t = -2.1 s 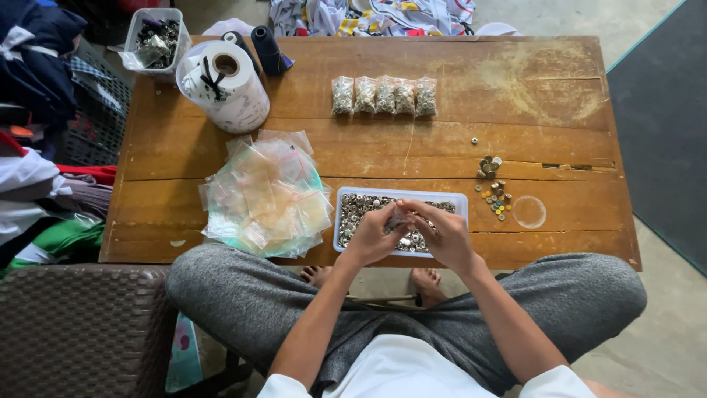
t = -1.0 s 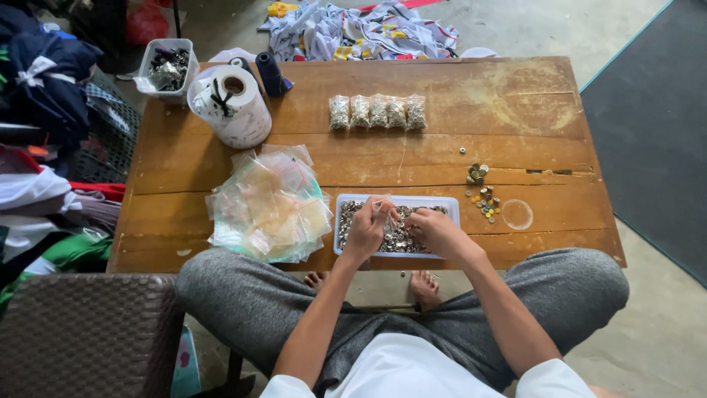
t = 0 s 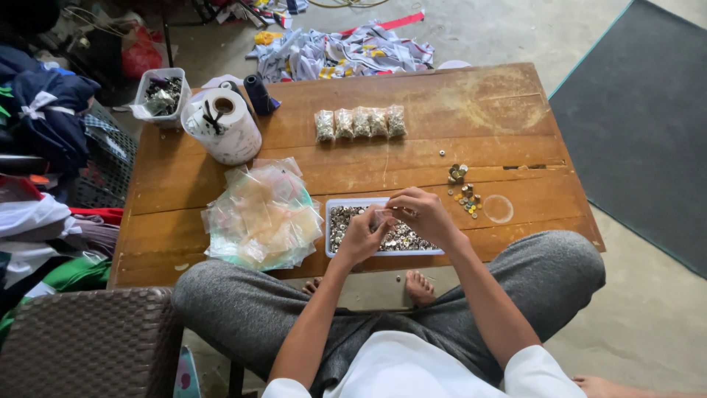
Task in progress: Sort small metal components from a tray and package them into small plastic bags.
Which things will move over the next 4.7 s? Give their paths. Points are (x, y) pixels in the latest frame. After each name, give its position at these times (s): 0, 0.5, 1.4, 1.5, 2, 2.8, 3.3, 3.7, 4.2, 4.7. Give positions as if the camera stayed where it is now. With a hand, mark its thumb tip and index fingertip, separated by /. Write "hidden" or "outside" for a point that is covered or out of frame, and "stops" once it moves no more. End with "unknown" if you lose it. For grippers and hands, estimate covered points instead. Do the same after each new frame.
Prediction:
left hand: (398, 220)/(393, 219) (387, 210)/(386, 220) (403, 223)/(393, 223) (405, 226)/(395, 220) (404, 229)/(388, 223) (393, 229)/(390, 223) (391, 217)/(386, 213) (393, 218)/(383, 226) (391, 222)/(385, 224) (401, 232)/(398, 221)
right hand: (389, 209)/(384, 207) (393, 239)/(387, 225) (401, 213)/(399, 202) (399, 215)/(394, 208) (407, 210)/(401, 205) (412, 205)/(402, 200) (389, 246)/(386, 227) (398, 234)/(390, 228) (399, 227)/(396, 228) (394, 221)/(388, 220)

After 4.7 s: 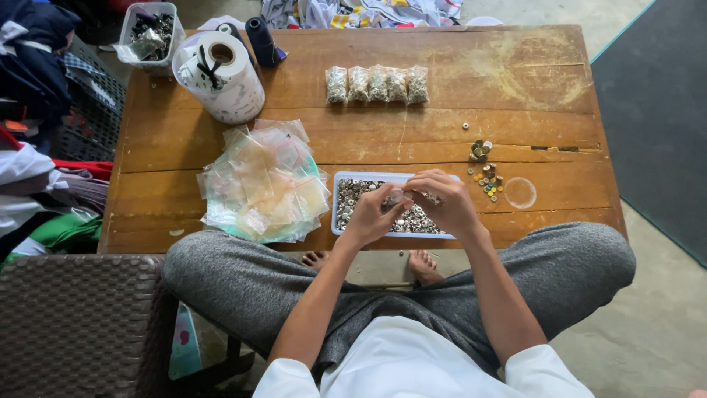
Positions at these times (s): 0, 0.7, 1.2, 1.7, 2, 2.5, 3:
left hand: (414, 205)/(411, 192) (414, 200)/(400, 191) (409, 202)/(399, 195) (416, 212)/(402, 208) (416, 213)/(409, 204) (406, 201)/(400, 202) (408, 201)/(400, 187)
right hand: (407, 193)/(402, 191) (415, 210)/(407, 207) (417, 203)/(411, 195) (416, 197)/(414, 190) (420, 191)/(416, 185) (434, 190)/(429, 182) (415, 219)/(411, 207)

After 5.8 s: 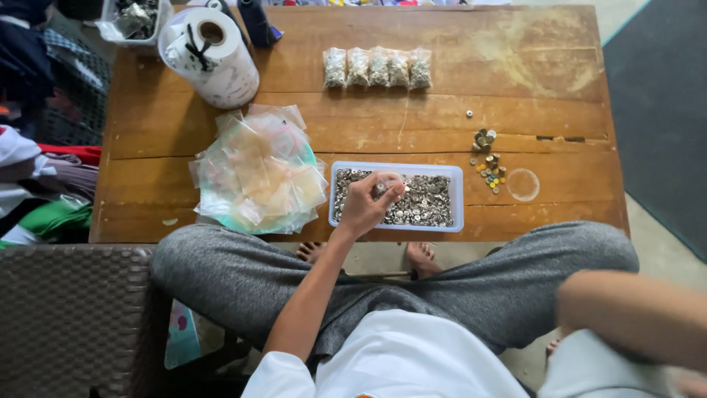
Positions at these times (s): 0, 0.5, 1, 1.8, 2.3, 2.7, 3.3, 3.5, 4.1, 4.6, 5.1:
small clear plastic bag: (386, 186) (386, 192) (381, 189) (386, 184) (399, 194) (395, 190) stops
left hand: (406, 186)/(401, 185) (405, 190)/(397, 190) (399, 193)/(398, 185) (406, 185)/(397, 186) (415, 201)/(408, 189) stops

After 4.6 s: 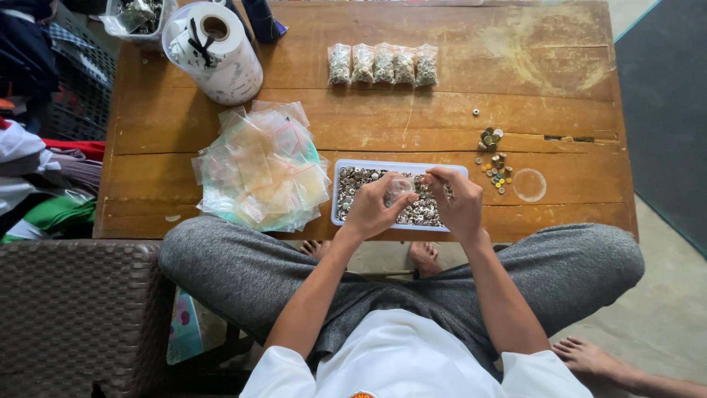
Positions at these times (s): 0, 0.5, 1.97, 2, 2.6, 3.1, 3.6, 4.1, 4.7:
small clear plastic bag: (399, 190) (399, 188) (394, 184) (395, 184) (394, 186) (395, 185) (402, 190) (391, 186) (391, 177)
left hand: (417, 198)/(407, 188) (418, 197)/(408, 187) (411, 194)/(400, 177) (412, 196)/(400, 178) (411, 193)/(403, 181) (414, 191)/(397, 187) (417, 202)/(404, 193) (406, 184)/(405, 188) (405, 188)/(400, 172)
right hand: (425, 177)/(425, 174) (419, 180)/(429, 174) (409, 198)/(406, 191) (410, 197)/(406, 190) (416, 195)/(411, 185) (420, 184)/(423, 173) (416, 190)/(411, 181) (417, 194)/(409, 187) (403, 205)/(399, 192)

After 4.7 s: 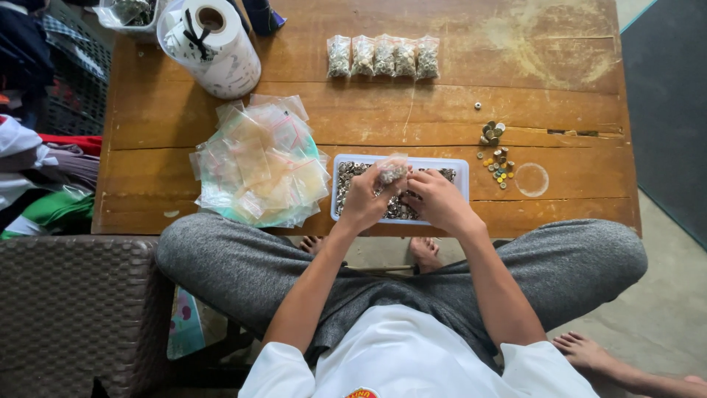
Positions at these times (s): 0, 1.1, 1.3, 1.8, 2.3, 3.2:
small clear plastic bag: (391, 171) (391, 175) (391, 176) (390, 179) (397, 186) (385, 179)
left hand: (405, 182)/(401, 166) (408, 178)/(403, 176) (410, 177)/(404, 175) (411, 183)/(402, 176) (416, 191)/(411, 186) (403, 177)/(401, 179)
right hand: (404, 199)/(400, 187) (415, 193)/(409, 185) (414, 192)/(410, 186) (418, 182)/(408, 175) (406, 180)/(404, 176) (411, 198)/(408, 192)

